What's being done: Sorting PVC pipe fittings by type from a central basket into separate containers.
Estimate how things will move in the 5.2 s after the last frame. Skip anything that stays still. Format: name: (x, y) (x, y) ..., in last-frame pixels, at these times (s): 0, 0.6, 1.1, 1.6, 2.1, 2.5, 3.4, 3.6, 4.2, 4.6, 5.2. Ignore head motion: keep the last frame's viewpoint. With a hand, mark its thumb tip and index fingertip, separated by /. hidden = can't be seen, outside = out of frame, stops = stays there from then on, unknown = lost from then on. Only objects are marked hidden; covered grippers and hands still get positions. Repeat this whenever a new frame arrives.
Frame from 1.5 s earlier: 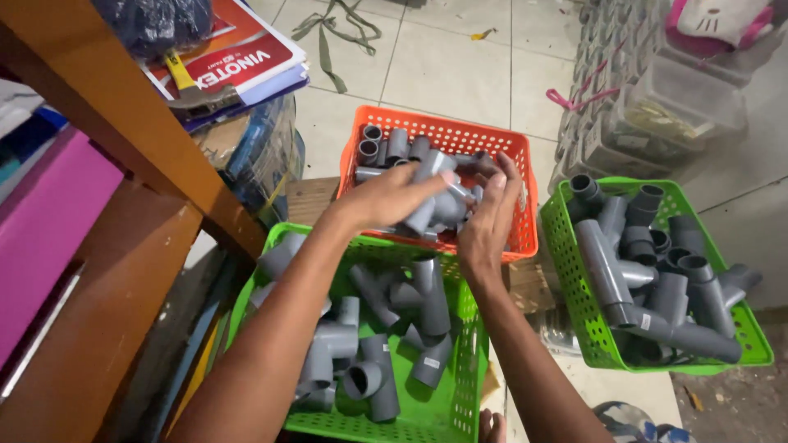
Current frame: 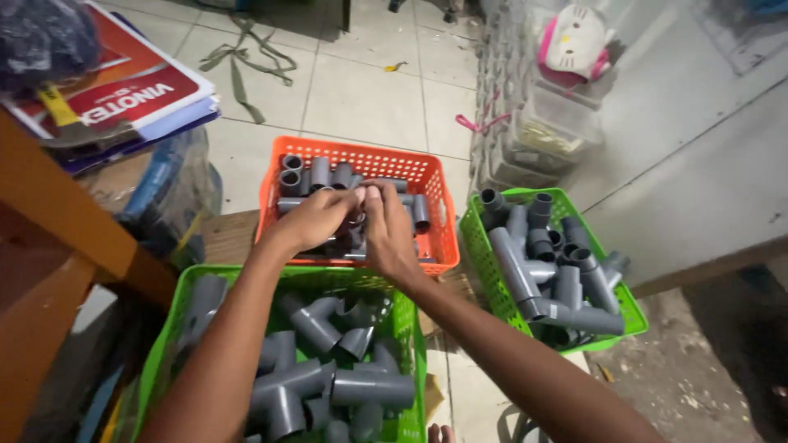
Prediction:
grey PVC tee fitting: (515, 267) (515, 267) (505, 255) (507, 257) (541, 234) (456, 206) (333, 197) (335, 206) (319, 197) (320, 194) (333, 205)
left hand: (363, 199)/(371, 211) (367, 224)/(352, 243) (368, 223)/(351, 245) (369, 223)/(354, 243) (372, 217)/(340, 236) (358, 189)/(355, 232) (352, 167)/(354, 177) (357, 173)/(363, 182) (330, 156)/(314, 167) (333, 157)/(301, 166) (336, 161)/(300, 166)
right hand: (372, 190)/(363, 182) (394, 207)/(398, 186) (498, 264)/(512, 244) (496, 281)/(518, 248) (535, 257)/(549, 231) (452, 240)/(464, 192) (386, 192)/(398, 174) (391, 194)/(388, 183) (377, 201)/(392, 174) (340, 205)/(344, 173) (342, 207)/(343, 180)

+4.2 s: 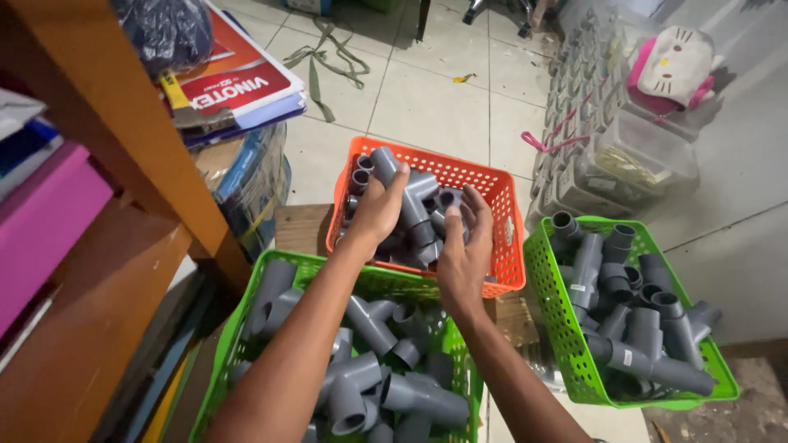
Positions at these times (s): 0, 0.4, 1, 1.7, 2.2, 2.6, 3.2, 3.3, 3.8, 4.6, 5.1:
grey PVC tee fitting: (405, 199) (404, 197) (418, 207) (419, 196) (414, 189) (396, 187) (414, 190) (427, 217) (436, 366) stops
left hand: (413, 161)/(389, 170) (412, 161)/(374, 168) (418, 166)/(377, 167) (411, 165)/(389, 169) (416, 162)/(388, 170) (382, 154)/(356, 161) (375, 155)/(375, 165) (364, 154)/(376, 168) (396, 172)/(401, 180) (423, 231)/(414, 215) (422, 235)/(411, 217)
right hand: (453, 211)/(471, 185) (414, 210)/(422, 179) (413, 213)/(419, 186) (416, 217)/(426, 187) (423, 222)/(436, 192) (443, 216)/(460, 189) (427, 214)/(444, 189) (447, 215)/(455, 191) (466, 209)/(432, 198) (571, 268)/(559, 249) (657, 331)/(684, 310)

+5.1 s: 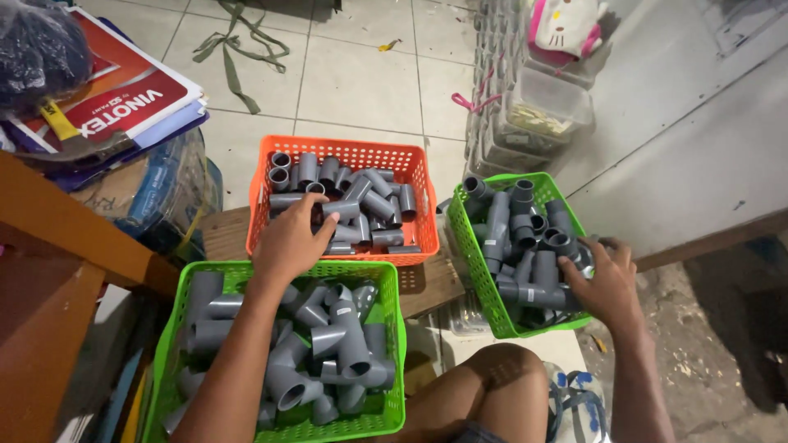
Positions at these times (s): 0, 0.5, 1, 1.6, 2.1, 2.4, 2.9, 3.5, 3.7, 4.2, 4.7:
grey PVC tee fitting: (574, 256) (571, 255) (576, 256) (576, 250) (576, 247) (587, 241) (615, 226) (345, 202) (341, 194) (364, 193) (301, 222)
left hand: (336, 219)/(326, 202) (332, 218)/(322, 202) (331, 217)/(321, 201) (332, 217)/(321, 200) (331, 217)/(320, 200) (330, 217)/(320, 200) (328, 216)/(319, 199) (286, 190)/(305, 191) (300, 197)/(309, 188) (289, 193)/(294, 177) (289, 188)/(289, 173)
right hand: (559, 264)/(581, 241) (562, 272)/(571, 235) (571, 272)/(581, 241) (564, 270)/(583, 235) (567, 261)/(585, 234) (577, 254)/(590, 228) (600, 238)/(607, 232) (334, 188)/(333, 191) (331, 183)/(326, 190) (360, 184)/(365, 174) (304, 222)/(291, 186)

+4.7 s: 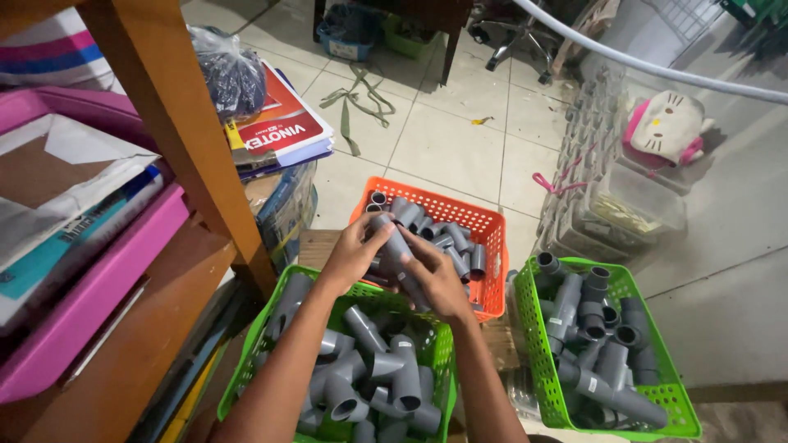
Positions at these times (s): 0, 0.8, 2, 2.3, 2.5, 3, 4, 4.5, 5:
grey PVC tee fitting: (396, 256) (453, 241) (371, 314) (371, 314) (371, 314) (376, 332) (381, 325) stops
grey PVC tee fitting: (593, 303) (593, 303) (593, 303) (593, 303) (593, 303) (593, 303) (593, 303) (602, 299) (620, 289)
left hand: (391, 226)/(392, 213) (426, 268)/(419, 254) (387, 220)/(397, 219) (387, 224)/(400, 220) (383, 219)/(396, 219) (385, 221)/(396, 220) (393, 228)/(401, 229) stops
right hand: (401, 256)/(396, 224) (443, 242)/(494, 223) (482, 236)/(423, 233) (421, 240)/(391, 259) (415, 249)/(384, 276) (428, 316)/(414, 315) (612, 318)/(630, 303) (575, 322)/(588, 293) (618, 304)/(627, 289)

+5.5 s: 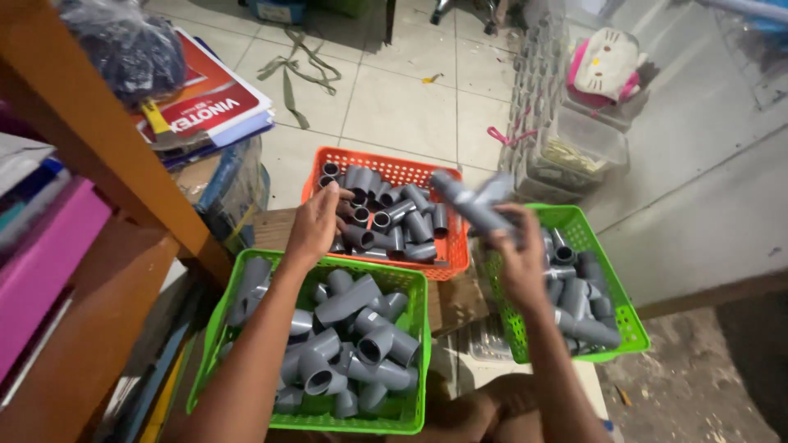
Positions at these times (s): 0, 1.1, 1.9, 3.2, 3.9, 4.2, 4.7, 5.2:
grey PVC tee fitting: (478, 204) (381, 206) (367, 239) (315, 288) stops
grey PVC tee fitting: (508, 222) (508, 222) (508, 222) (508, 222) (510, 218) (511, 215) (536, 213) (559, 196)
short grey PVC pipe piece: hidden hidden hidden hidden hidden hidden (508, 216) (523, 205)
left hand: (335, 184)/(353, 196) (333, 191)/(345, 208) (355, 207)/(357, 219) stops
right hand: (494, 233)/(497, 210) (425, 207)/(409, 207) (407, 208)/(388, 220) (473, 215)/(475, 202) (502, 236)/(519, 207) (508, 230)/(520, 206) (532, 219)/(554, 208) (569, 190)/(567, 194)

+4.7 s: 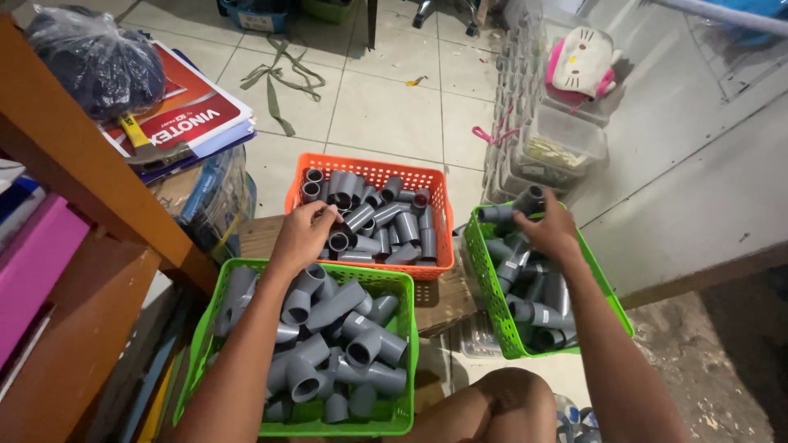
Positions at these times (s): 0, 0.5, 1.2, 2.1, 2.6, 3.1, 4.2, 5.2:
grey PVC tee fitting: (517, 210) (538, 193) (367, 204) (367, 209) (403, 205) (363, 202) (311, 263) (360, 405)
short grey PVC pipe piece: (491, 214) (505, 203) (337, 221) (337, 207) (338, 202) hidden hidden hidden
left hand: (338, 209)/(340, 218) (336, 208)/(339, 220) (331, 202)/(331, 232) (340, 212)/(336, 195) (326, 201)/(326, 197) (347, 221)/(330, 186) (332, 224)/(318, 247) (347, 214)/(341, 220)
right hand: (514, 216)/(535, 205) (547, 186)/(547, 190) (382, 207)/(390, 195) (373, 213)/(392, 201) (395, 211)/(425, 198) (378, 216)/(403, 198) (398, 207)/(408, 192) (397, 207)/(404, 195)

